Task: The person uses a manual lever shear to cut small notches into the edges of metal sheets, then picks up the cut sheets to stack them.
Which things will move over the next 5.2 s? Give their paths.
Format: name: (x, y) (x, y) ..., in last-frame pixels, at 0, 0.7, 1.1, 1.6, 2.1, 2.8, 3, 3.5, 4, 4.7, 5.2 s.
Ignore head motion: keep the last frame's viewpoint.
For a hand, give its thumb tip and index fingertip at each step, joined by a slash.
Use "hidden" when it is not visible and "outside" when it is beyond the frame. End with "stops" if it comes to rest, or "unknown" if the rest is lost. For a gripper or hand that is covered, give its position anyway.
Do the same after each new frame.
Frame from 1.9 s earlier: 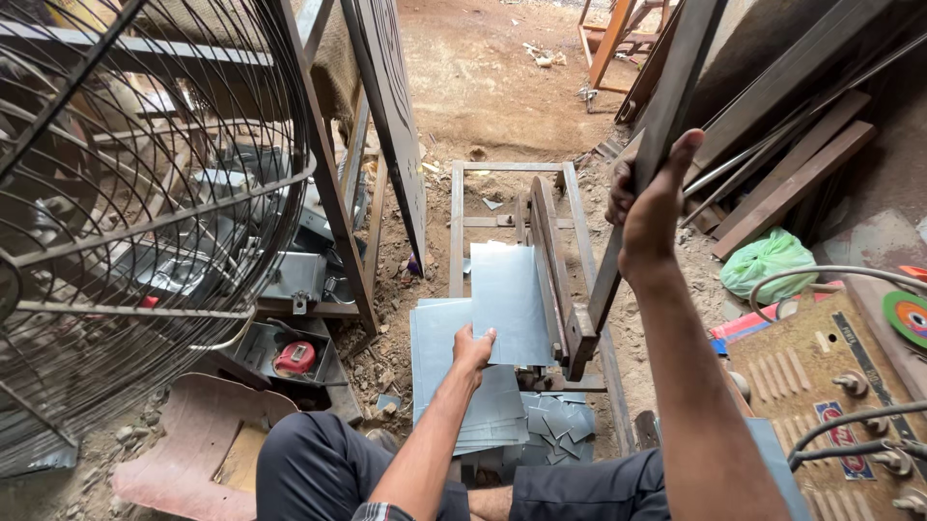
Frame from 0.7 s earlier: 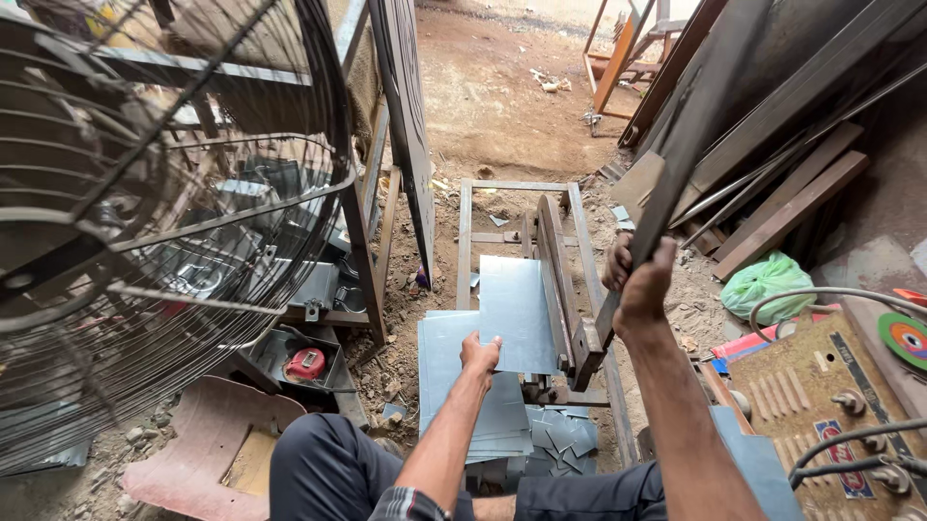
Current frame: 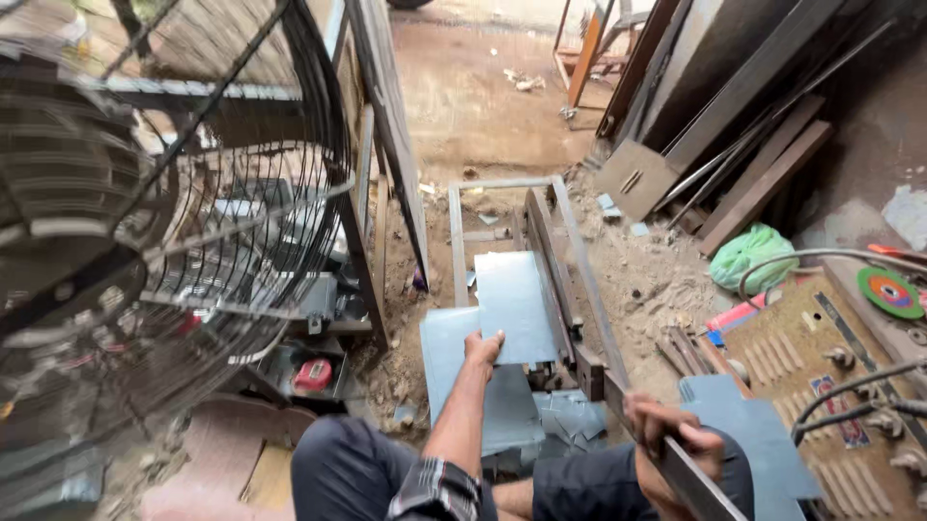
galvanized metal sheet: (516, 307) (523, 312) (548, 316) (548, 306) (548, 305) (551, 302) (544, 300) (554, 302) (544, 298) (547, 294) (521, 317)
long steel shear lever handle: (674, 460) (650, 156) (648, 157) (650, 153) (649, 159) (667, 156) (678, 449) (763, 459) (768, 405) (617, 206) (621, 210)
left hand: (506, 327)/(491, 323) (498, 336)/(494, 334) (534, 340)/(526, 337) (536, 330)/(527, 327) (537, 328)/(529, 326) (541, 330)/(519, 332) (537, 327)/(509, 332) (542, 335)/(519, 339) (542, 336)/(526, 344) (541, 339)/(527, 347) (474, 342)/(472, 340)
right hand: (691, 421)/(654, 432) (641, 199)/(626, 225) (643, 193)/(626, 219) (643, 193)/(625, 219) (642, 193)/(626, 221) (660, 199)/(636, 232) (675, 358)/(632, 376) (686, 366)/(662, 398) (683, 336)/(652, 364) (659, 192)/(622, 206) (665, 192)/(625, 205)

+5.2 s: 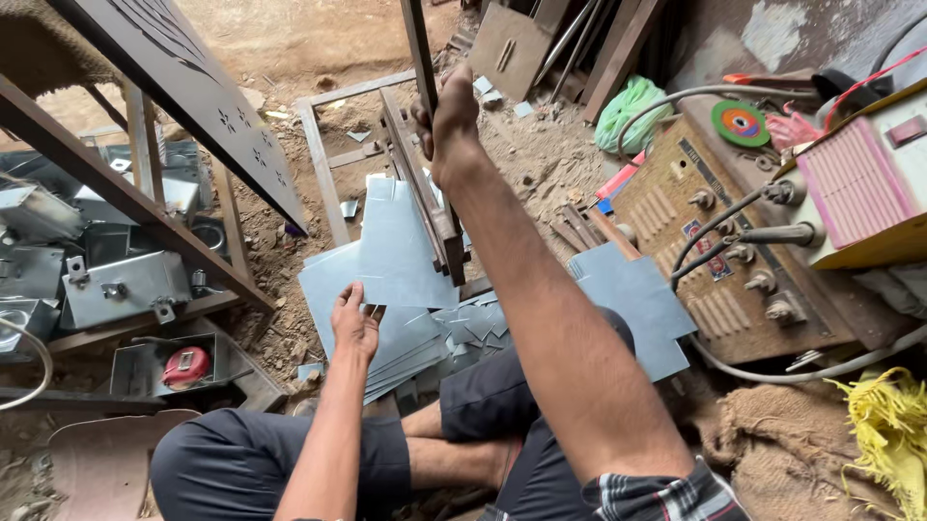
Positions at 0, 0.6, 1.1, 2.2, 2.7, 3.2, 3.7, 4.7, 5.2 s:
galvanized metal sheet: (401, 246) (385, 248) (377, 244) (374, 233) (372, 231) (368, 230) (370, 225) (360, 223) (369, 226)
long steel shear lever handle: (429, 101) (432, 97) (430, 100) (431, 95) (429, 91) (437, 90) (443, 53) (589, 303) (562, 378)
left hand: (358, 287)/(357, 286) (379, 293)/(360, 271) (363, 278)/(353, 263) (358, 264)/(346, 263) (353, 262)/(347, 267) (346, 263)/(332, 265) (350, 255)/(337, 256) (345, 253)/(334, 253) (353, 259)/(342, 258)
right hand: (470, 65)/(429, 94) (470, 63)/(437, 94) (464, 65)/(434, 96) (461, 68)/(433, 97) (462, 69)/(438, 93) (461, 70)/(429, 88) (458, 79)/(434, 106) (480, 231)/(482, 242) (546, 287)/(536, 330)

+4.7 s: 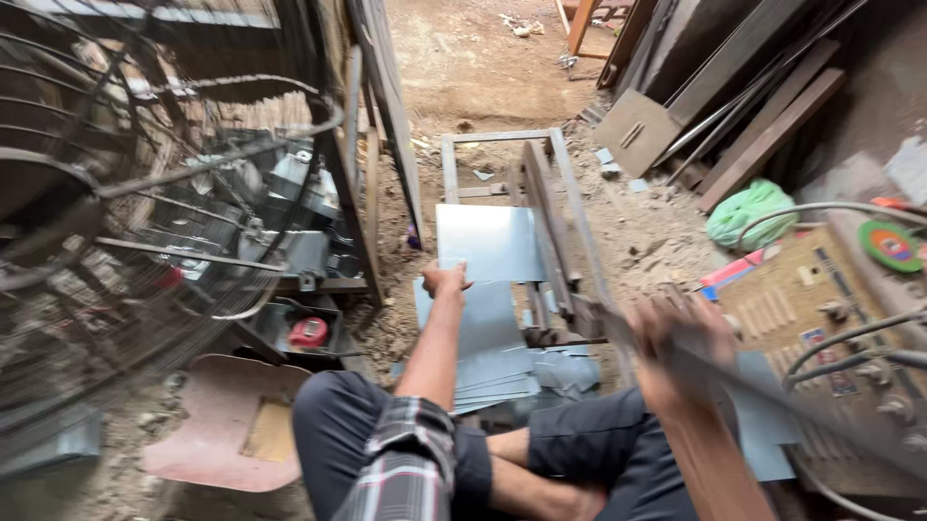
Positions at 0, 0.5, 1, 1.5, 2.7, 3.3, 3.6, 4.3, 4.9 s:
galvanized metal sheet: (488, 243) (489, 248) (496, 250) (501, 262) (573, 261) (573, 250) (573, 250) (571, 245) (581, 238)
long steel shear lever handle: (739, 391) (690, 452) (836, 304) (655, 151) (674, 121) (674, 119) (675, 123) (689, 325) (820, 224)
left hand: (466, 264)/(454, 260) (466, 272)/(454, 267) (453, 262)/(448, 256) (459, 275)/(456, 275) (529, 272)/(522, 272) (530, 264)/(522, 264) (529, 263)/(521, 264) (535, 259)/(514, 268) (531, 264)/(523, 266)
right hand: (649, 288)/(636, 299) (701, 361)/(672, 397) (700, 276)/(683, 294) (669, 155)/(648, 169) (671, 156)/(648, 174) (673, 156)/(644, 175) (672, 156)/(642, 176) (704, 239)/(674, 262) (738, 223)/(684, 261)

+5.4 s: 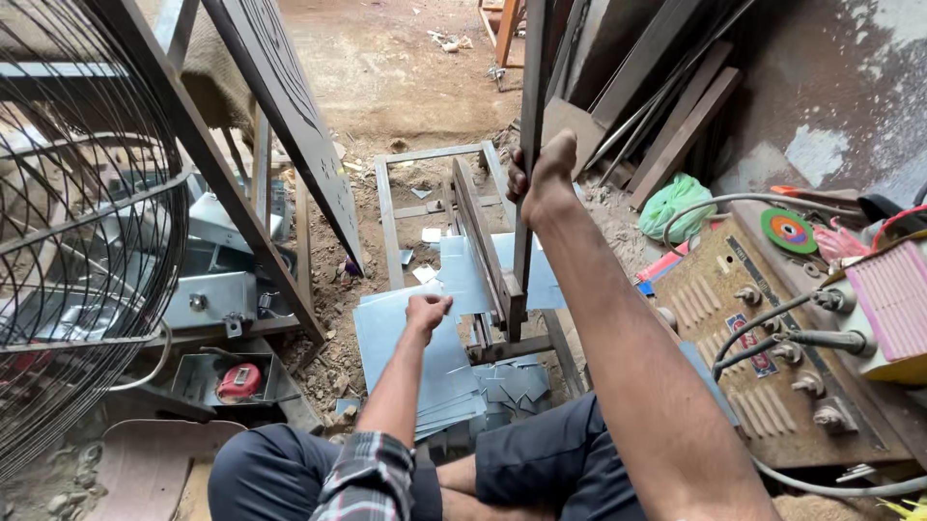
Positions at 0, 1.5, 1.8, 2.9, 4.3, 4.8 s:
galvanized metal sheet: (485, 272) (452, 292) (451, 291) (453, 277) (454, 270) (464, 286)
long steel shear lever handle: (532, 130) (543, 157) (542, 153) (543, 128) (643, 425) (545, 104)
left hand: (450, 296)/(443, 300) (433, 310)/(422, 298) (429, 303)/(417, 294) (435, 288)/(421, 279) (434, 285)/(422, 281) (445, 299)/(437, 299)
right hand: (550, 135)/(527, 150) (606, 112)/(540, 145) (602, 110)/(540, 147) (594, 114)/(535, 152) (649, 333)/(611, 397) (560, 105)/(528, 146)

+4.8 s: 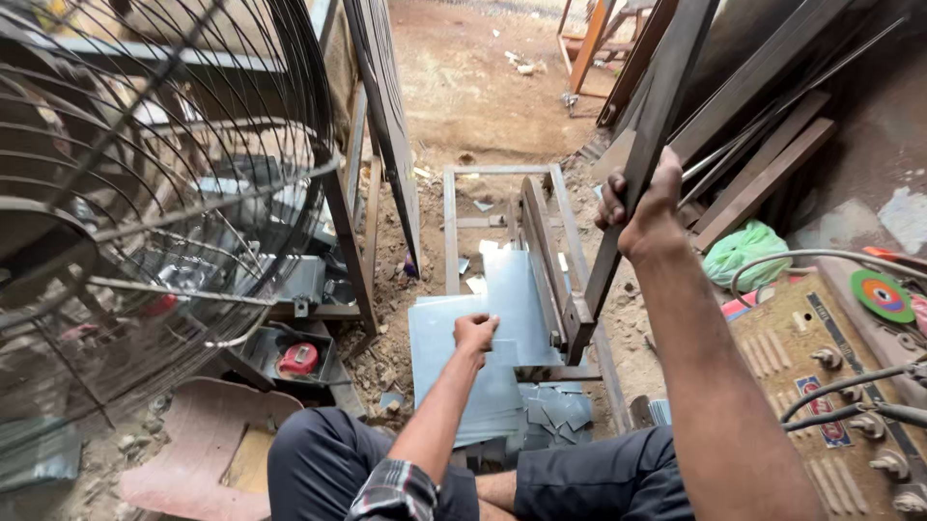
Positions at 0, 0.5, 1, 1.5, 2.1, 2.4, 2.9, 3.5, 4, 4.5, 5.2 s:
galvanized metal sheet: (517, 307) (530, 306) (532, 303) (532, 302) (533, 302) (533, 303) (531, 300) (531, 301) (527, 297) (543, 299) (534, 296)
long steel shear lever handle: (649, 145) (646, 169) (644, 180) (645, 170) (643, 174) (644, 172) (644, 176) (647, 177) (650, 483) (662, 488) (632, 165)
left hand: (496, 317)/(488, 316) (517, 314)/(511, 314) (521, 311)/(516, 310) (521, 312)/(514, 311) (521, 312)/(513, 311) (521, 313)/(513, 311) (520, 310)/(511, 309) (520, 311)/(512, 310) (516, 316)/(496, 321) (523, 325)/(512, 330) (518, 333)/(512, 340)
right hand: (663, 148)/(626, 183) (677, 147)/(632, 187) (679, 150)/(633, 189) (683, 150)/(632, 186) (685, 150)/(634, 187) (687, 148)/(632, 189) (689, 147)/(633, 190) (693, 148)/(635, 190) (715, 429)/(668, 470) (722, 441)/(680, 471) (644, 150)/(624, 171)

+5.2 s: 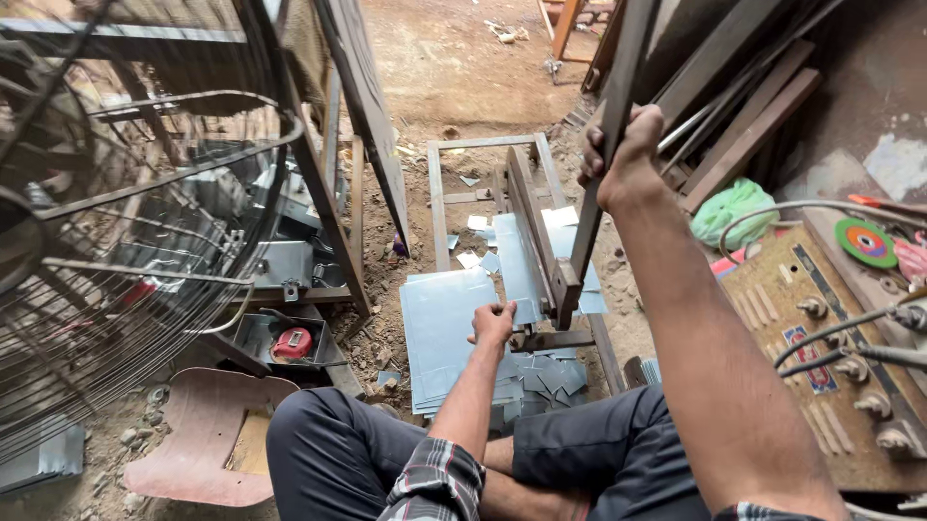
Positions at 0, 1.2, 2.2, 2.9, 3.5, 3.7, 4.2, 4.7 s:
galvanized metal sheet: (527, 266) (507, 298) (489, 275) (488, 282) stops
long steel shear lever handle: (616, 123) (611, 202) (613, 199) stops
left hand: (514, 304)/(508, 311) (477, 317)/(466, 307) (453, 295)/(456, 293) (456, 303)/(450, 299) (467, 321)/(459, 300) (459, 323)/(456, 304) (459, 300)/(457, 303) (460, 300)/(461, 301)
right hand: (628, 107)/(608, 131) (651, 109)/(619, 140) (655, 105)/(616, 142) (662, 103)/(615, 141) (665, 100)/(615, 142) (667, 100)/(616, 142) (659, 110)/(615, 141) (659, 111)/(616, 140)

